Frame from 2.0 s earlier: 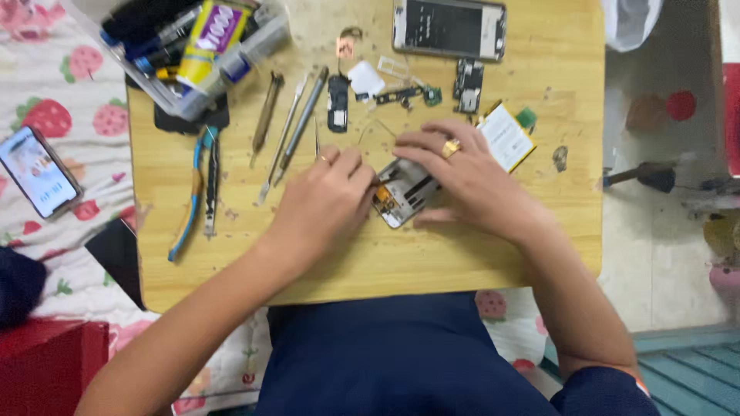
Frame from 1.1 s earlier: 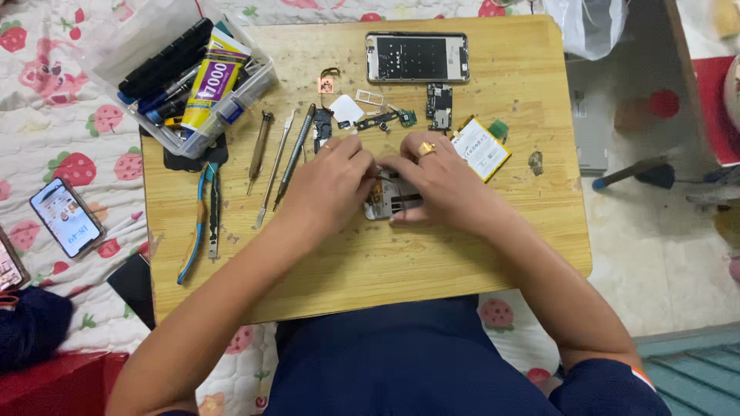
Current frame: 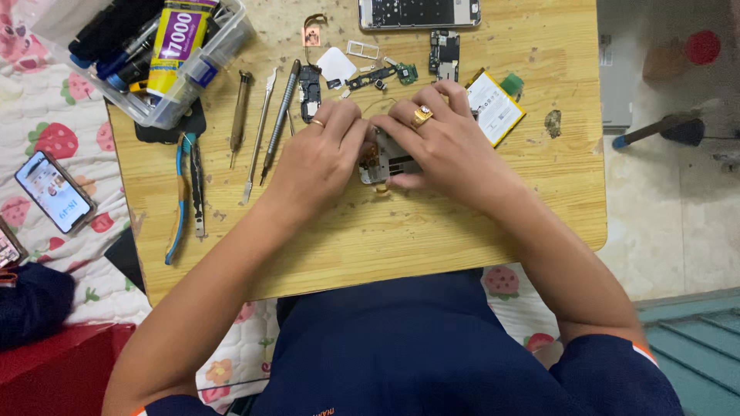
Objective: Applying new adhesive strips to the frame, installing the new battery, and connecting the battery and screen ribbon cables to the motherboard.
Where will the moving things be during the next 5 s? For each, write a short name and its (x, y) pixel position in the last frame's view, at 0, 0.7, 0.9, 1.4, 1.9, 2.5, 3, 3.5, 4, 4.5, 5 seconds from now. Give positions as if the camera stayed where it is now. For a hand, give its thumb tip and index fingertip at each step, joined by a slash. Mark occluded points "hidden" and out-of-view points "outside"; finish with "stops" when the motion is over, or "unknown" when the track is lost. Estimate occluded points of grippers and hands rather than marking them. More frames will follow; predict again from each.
left hand: (367, 130)/(356, 137) (371, 133)/(354, 136) (366, 132)/(354, 138) (370, 134)/(360, 139) (368, 139)/(356, 137) (355, 131)/(355, 139) (370, 143)/(358, 146) (336, 110)/(346, 118) (353, 126)/(343, 147) (350, 145)/(354, 147) (358, 139)/(354, 153)

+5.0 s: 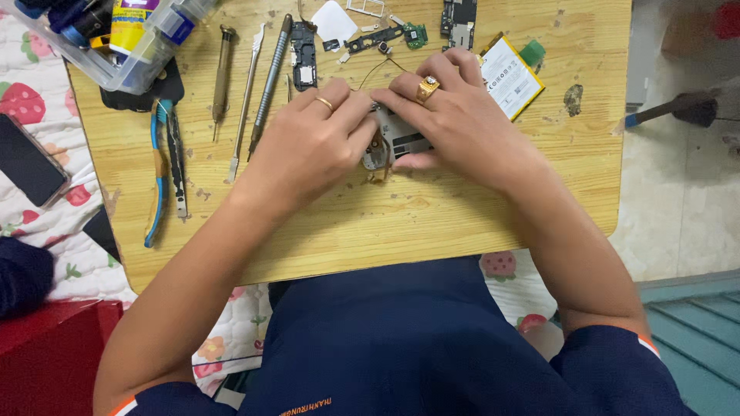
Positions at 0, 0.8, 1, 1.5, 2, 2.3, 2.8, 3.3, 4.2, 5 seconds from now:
left hand: (360, 112)/(355, 129) (351, 117)/(354, 125) (350, 118)/(351, 128) (357, 126)/(363, 118) (349, 112)/(364, 109) (357, 116)/(365, 115) (354, 111)/(359, 105) (353, 114)/(356, 99) (352, 114)/(357, 98) (346, 113)/(351, 100)
right hand: (384, 169)/(376, 89) (382, 171)/(374, 92) (384, 173)/(371, 90) (387, 170)/(375, 89) (391, 165)/(382, 103) (368, 140)/(372, 126) (373, 126)/(376, 130) (369, 127)/(374, 130) (375, 130)/(377, 135) (373, 174)/(370, 119)

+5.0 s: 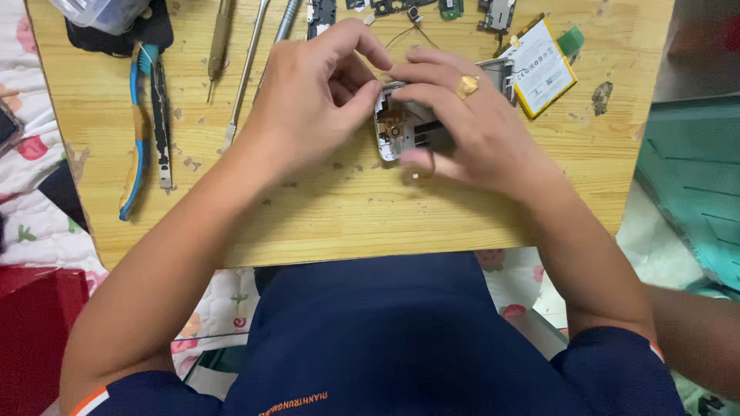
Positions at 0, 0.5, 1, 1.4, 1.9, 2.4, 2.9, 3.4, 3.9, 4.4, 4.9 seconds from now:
thin silver metal pry tool: (245, 69) (245, 69) (245, 69) (245, 69) (245, 69) (245, 69) (245, 69) (245, 69) (245, 69) (270, 39) (339, 94)
bronze precision screwdriver: (219, 42) (219, 42) (219, 42) (219, 42) (219, 42) (219, 42) (219, 42) (219, 42) (219, 42) (219, 42) (241, 25)
left hand: (372, 87)/(382, 71) (357, 99)/(395, 111) (356, 89)/(391, 104) (391, 130)/(389, 120) (386, 113)/(382, 109) (386, 113)/(381, 112) (386, 113)/(379, 115) (387, 112)/(382, 112) (222, 25)/(230, 33) (233, 64)/(222, 77) (327, 108)/(318, 78)
right hand: (394, 159)/(397, 96) (415, 163)/(403, 77) (416, 168)/(406, 79) (409, 167)/(402, 80) (407, 167)/(402, 75) (404, 164)/(400, 78) (402, 165)/(398, 77) (405, 168)/(433, 111) (403, 166)/(416, 100) (402, 158)/(401, 92) (405, 158)/(409, 108)

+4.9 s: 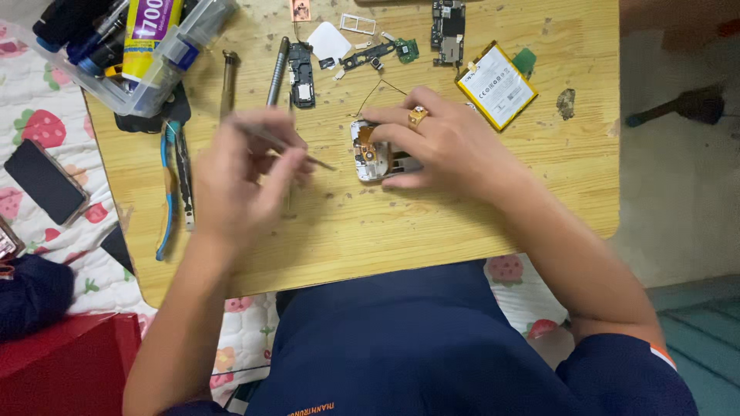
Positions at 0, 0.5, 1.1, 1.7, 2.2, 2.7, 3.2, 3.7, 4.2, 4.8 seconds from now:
thin silver metal pry tool: (272, 139) (329, 233) (335, 230) (330, 216) (335, 217) (342, 228) (323, 216) (314, 193) (315, 201) (336, 222)
bronze precision screwdriver: (228, 98) (250, 103) stops
left hand: (300, 148)/(288, 127) (349, 204)/(345, 203) (355, 197)/(348, 194) (348, 195)/(346, 191) (352, 194)/(345, 194) (359, 196)/(350, 199) (350, 193)/(347, 192) (350, 179)/(337, 188) (347, 181)/(342, 189) (357, 192)/(340, 196)
right hand: (386, 181)/(377, 139) (381, 186)/(370, 117) (378, 185)/(371, 117) (377, 185)/(378, 127) (374, 182)/(372, 117) (377, 184)/(379, 129) stops

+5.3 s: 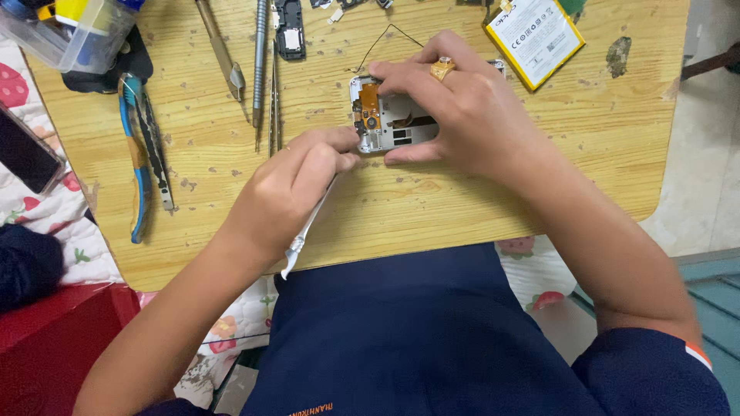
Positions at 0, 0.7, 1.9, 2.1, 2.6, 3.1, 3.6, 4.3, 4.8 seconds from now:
thin silver metal pry tool: (321, 202) (340, 215) (326, 205) (331, 210) (328, 208) (333, 210) (330, 210) (320, 198) (326, 211)
left hand: (340, 170)/(337, 174) (357, 163)/(339, 180) (354, 165)/(339, 170) (355, 166)/(343, 172) (353, 164)/(338, 173) stops
right hand: (376, 158)/(387, 89) (377, 151)/(394, 86) (389, 153)/(395, 90) (389, 150)/(395, 88) stops

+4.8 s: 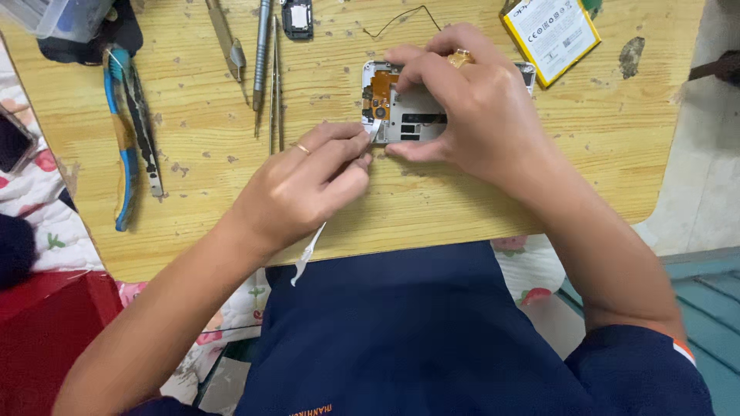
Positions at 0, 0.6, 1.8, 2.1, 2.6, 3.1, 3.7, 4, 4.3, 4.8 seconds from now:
thin silver metal pry tool: (333, 205) (343, 204) (332, 203) (334, 205) (344, 209) (340, 208) (333, 206) (358, 214) (341, 211) (348, 210)
left hand: (362, 151)/(344, 172) (376, 151)/(356, 168) (364, 147)/(347, 165) (366, 153)/(343, 167) (374, 153)/(349, 177) (371, 150)/(345, 174) (364, 154)/(342, 171) (380, 160)/(357, 183) (368, 157)/(345, 177) (376, 153)/(352, 172)

